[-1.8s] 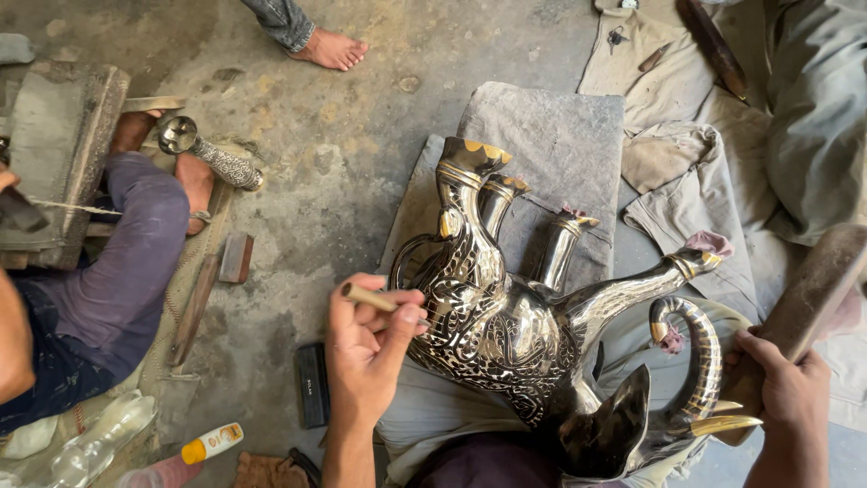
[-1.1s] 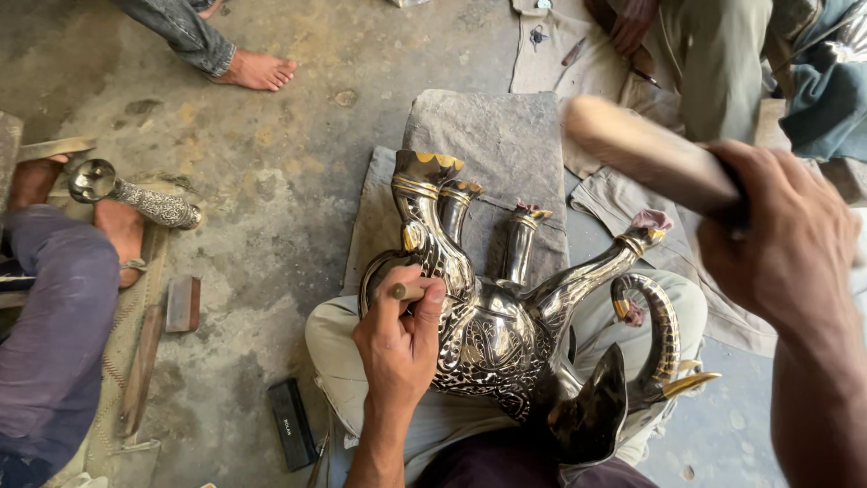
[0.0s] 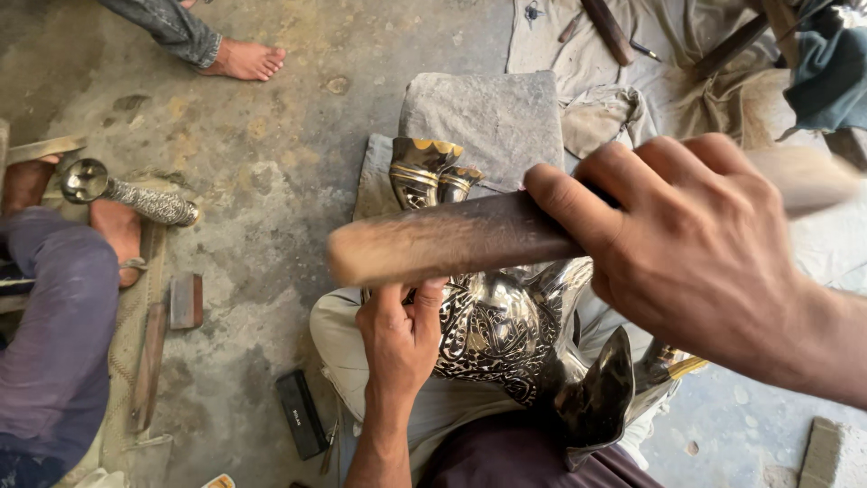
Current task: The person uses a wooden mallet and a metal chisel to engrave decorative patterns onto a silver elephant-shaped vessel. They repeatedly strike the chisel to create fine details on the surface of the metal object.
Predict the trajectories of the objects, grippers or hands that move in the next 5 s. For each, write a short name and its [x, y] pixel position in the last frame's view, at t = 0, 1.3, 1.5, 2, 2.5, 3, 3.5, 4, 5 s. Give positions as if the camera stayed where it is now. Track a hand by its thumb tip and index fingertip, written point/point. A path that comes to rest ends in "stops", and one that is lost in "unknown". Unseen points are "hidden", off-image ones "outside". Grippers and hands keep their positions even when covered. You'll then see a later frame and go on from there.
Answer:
wooden mallet stick: [583, 220] [548, 211] [535, 231] [527, 223] [477, 246] [732, 231] [770, 313] [758, 242] [525, 89]
small metal chisel: hidden hidden hidden hidden hidden [300, 362] [326, 343] [365, 226] [389, 206]
left hand: [436, 275]/[426, 267] [417, 302]/[415, 301] [420, 301]/[416, 314] [416, 304]/[412, 301] [415, 297]/[416, 297] [313, 352]/[289, 342] [342, 336]/[318, 321] [389, 225]/[355, 204] [411, 208]/[396, 198]
right hand: [602, 209]/[543, 175] [490, 223]/[444, 197] [476, 227]/[434, 204] [448, 246]/[437, 215] [493, 232]/[449, 204] [695, 267]/[728, 252] [719, 332]/[733, 339] [714, 285]/[753, 241] [574, 94]/[493, 35]

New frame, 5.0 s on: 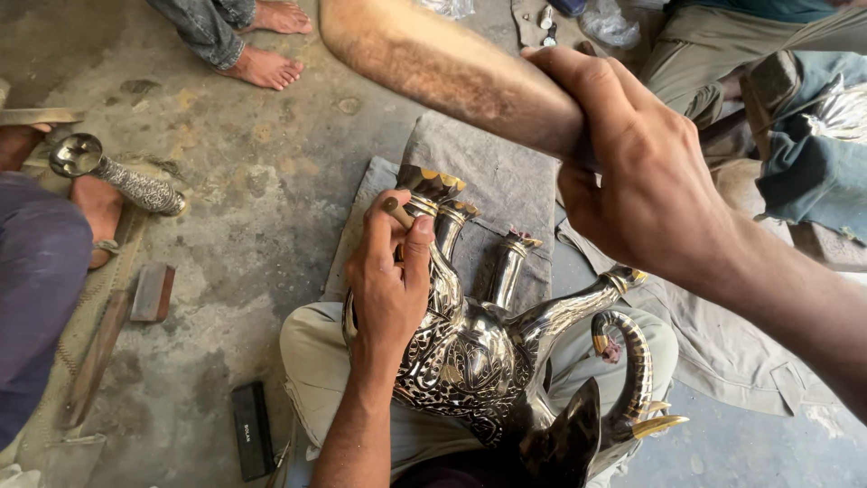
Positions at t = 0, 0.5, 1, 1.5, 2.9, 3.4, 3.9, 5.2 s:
wooden mallet stick: [549, 119] [535, 126] [546, 162] [565, 154] hidden [561, 138] [592, 162] [641, 183]
small metal chisel: [404, 217] [404, 216] [411, 223] [415, 231] [429, 212] [435, 224] [431, 227] [454, 228]
left hand: [424, 220]/[410, 210] [428, 220]/[413, 208] [433, 225]/[422, 230] [436, 225]/[423, 225] [450, 222]/[438, 194] [455, 231]/[445, 211] [462, 234]/[444, 224] [476, 241]/[460, 226]
right hand: [593, 128]/[525, 68] [574, 142]/[527, 98] [577, 151]/[531, 111] [571, 158]/[543, 117] [582, 172]/[559, 162] [589, 149]/[559, 110] [625, 185]/[613, 137] [639, 193]/[628, 170]

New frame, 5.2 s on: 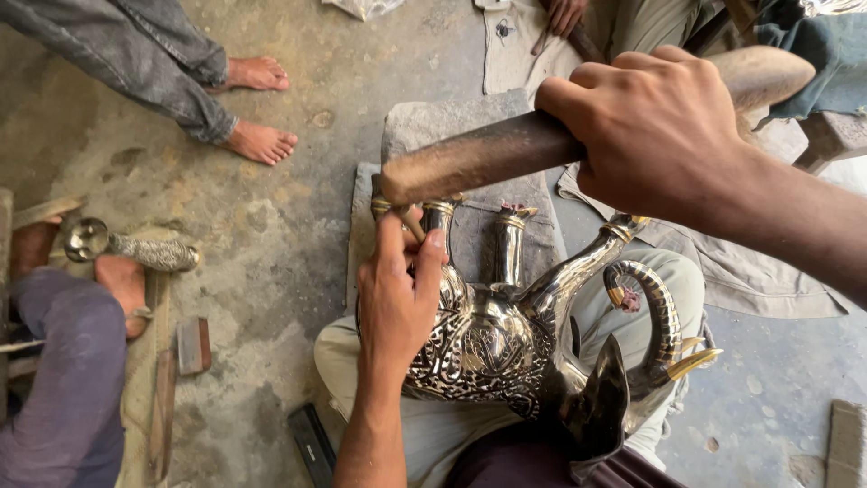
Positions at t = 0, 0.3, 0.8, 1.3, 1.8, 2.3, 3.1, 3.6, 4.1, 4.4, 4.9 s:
wooden mallet stick: [589, 129] [571, 143] [572, 139] [563, 139] [596, 168] [635, 203] [625, 178] [631, 168] [651, 141] [624, 190] [636, 211]
small metal chisel: [413, 228] [442, 245] [438, 245] [435, 244] [424, 235] [463, 254] [467, 252] stops
left hand: [437, 235]/[421, 224] [460, 251]/[440, 235] [458, 251]/[438, 229] [455, 248]/[439, 226] [451, 244]/[433, 230] [482, 261]/[465, 236] [484, 262]/[469, 235] [485, 263]/[471, 235] [483, 262]/[468, 239] [486, 263]/[473, 231] [485, 261]/[469, 242]
right hand: [592, 139]/[572, 119] [554, 175]/[573, 133] [570, 163]/[561, 122] [584, 156]/[561, 124] [600, 194]/[596, 164] [637, 243]/[617, 164] [639, 203]/[610, 150] [632, 203]/[605, 144] [624, 206]/[621, 147] [635, 216]/[610, 161] [642, 223]/[610, 175]

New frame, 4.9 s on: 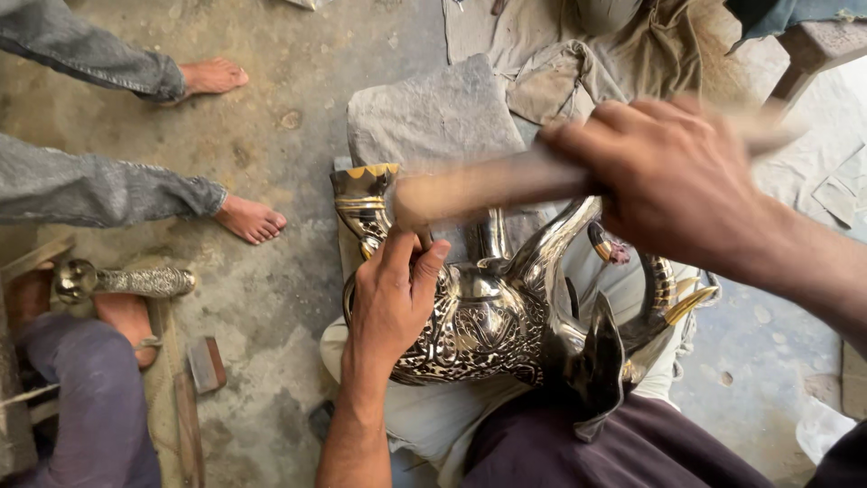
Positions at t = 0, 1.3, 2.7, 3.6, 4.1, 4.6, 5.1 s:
wooden mallet stick: [589, 165] [692, 207] [491, 184] [482, 172] [478, 164] [428, 160] [456, 186]
small metal chisel: [425, 240] [290, 378] [345, 290] [361, 286] [353, 285] stops
left hand: [442, 244]/[423, 227] [284, 374]/[276, 372] [368, 312]/[358, 283] [378, 314]/[372, 291] stops
right hand: [597, 177]/[557, 131] [657, 232]/[658, 232] [513, 207]/[476, 150] [499, 187]/[458, 172] [475, 208]/[459, 140] [465, 177]/[427, 156] [470, 189]/[424, 164]

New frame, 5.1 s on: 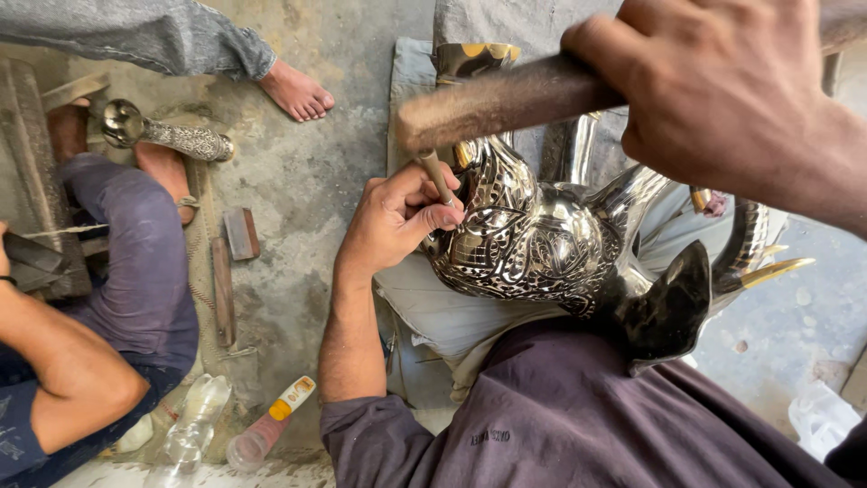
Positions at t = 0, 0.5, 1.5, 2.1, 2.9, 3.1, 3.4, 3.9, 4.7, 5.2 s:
wooden mallet stick: [616, 75] [573, 72] [770, 246] [707, 296] [618, 37] outside outside outside [604, 31] [571, 32]
small metal chisel: [439, 179] [432, 176] [342, 138] [330, 33] [445, 175] [449, 177] [448, 173] [447, 176] [463, 163] [467, 164]
engraved silver elephant: [558, 247] [558, 247] [541, 245] [508, 213] [508, 182] stops
left hand: [457, 208]/[449, 186] [453, 204]/[447, 181] [369, 143]/[348, 130] [360, 37]/[338, 24] [472, 172]/[453, 170] [476, 173]/[460, 178] [475, 174]/[461, 181] [472, 173]/[459, 176] [483, 165]/[473, 160] [489, 167]/[480, 165]
right hand: [634, 81]/[585, 36] [629, 100]/[593, 45] [765, 255]/[746, 244] [689, 290]/[666, 287] [673, 73]/outside [625, 11]/outside [582, 18]/outside [555, 32]/outside [580, 42]/[536, 4] [571, 40]/[523, 11]

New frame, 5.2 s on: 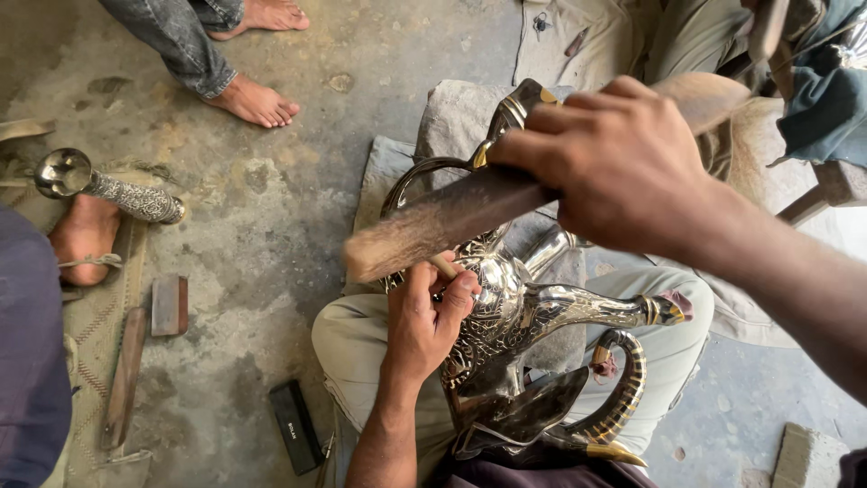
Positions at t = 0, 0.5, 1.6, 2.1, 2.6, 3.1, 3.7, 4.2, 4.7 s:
wooden mallet stick: [549, 176] [517, 174] [558, 188] [556, 184] [555, 184] [542, 192] [583, 203] [582, 214] [731, 283]
small metal chisel: [447, 267] [445, 265] [449, 268] [450, 268] [449, 267] [448, 268] [453, 273] [452, 276] [401, 373]
left hand: [468, 273]/[458, 269] [468, 273]/[456, 258] [472, 278]/[462, 256] [470, 280]/[461, 257] [471, 278]/[461, 256] [473, 281]/[463, 258] [475, 283]/[466, 259] [473, 288]/[467, 278] [407, 369]/[396, 346]
right hand: [548, 181]/[512, 154] [567, 180]/[517, 151] [562, 185]/[542, 159] [566, 187]/[541, 166] [578, 191]/[543, 158] [598, 197]/[558, 176] [591, 206]/[561, 177] [624, 220]/[599, 192] [691, 315]/[692, 298]

